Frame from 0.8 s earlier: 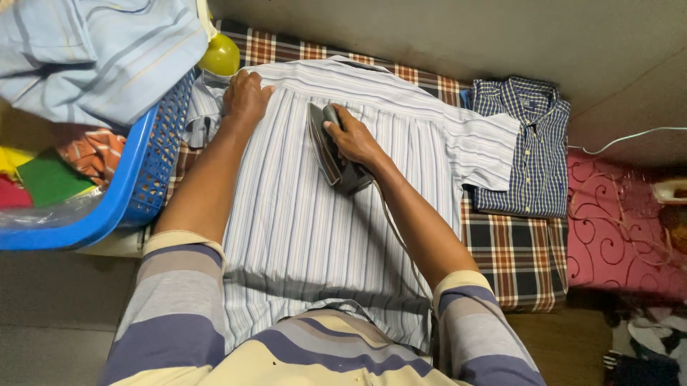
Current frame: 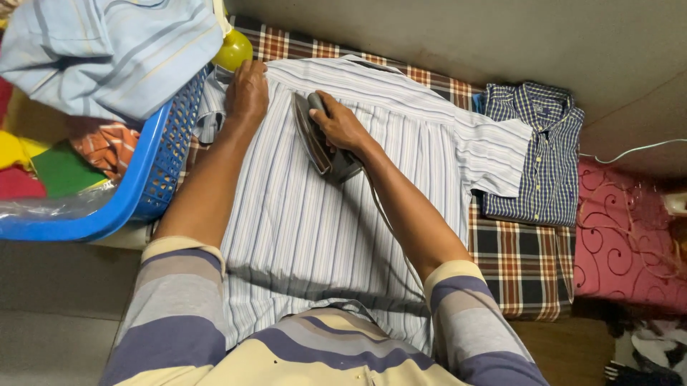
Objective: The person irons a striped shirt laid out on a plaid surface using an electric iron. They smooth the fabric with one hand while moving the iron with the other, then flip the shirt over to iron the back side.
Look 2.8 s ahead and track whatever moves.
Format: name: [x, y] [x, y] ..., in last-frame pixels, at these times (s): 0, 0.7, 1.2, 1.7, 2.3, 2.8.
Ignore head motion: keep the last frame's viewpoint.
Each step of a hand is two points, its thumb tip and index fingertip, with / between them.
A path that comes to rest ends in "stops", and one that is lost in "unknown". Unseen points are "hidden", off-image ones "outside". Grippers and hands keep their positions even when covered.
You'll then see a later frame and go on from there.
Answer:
dark electric iron: [324, 140] [315, 140] [308, 136] [299, 154] [290, 178] [286, 182]
left hand: [264, 79]/[266, 67] [243, 119]/[241, 120] [231, 111]/[232, 113] [231, 150]/[221, 148] [229, 142]/[226, 138] [227, 145]/[226, 142]
right hand: [312, 109]/[316, 90] [302, 113]/[304, 96] [295, 108]/[293, 92] [289, 131]/[283, 114] [278, 162]/[269, 145] [273, 168]/[264, 144]

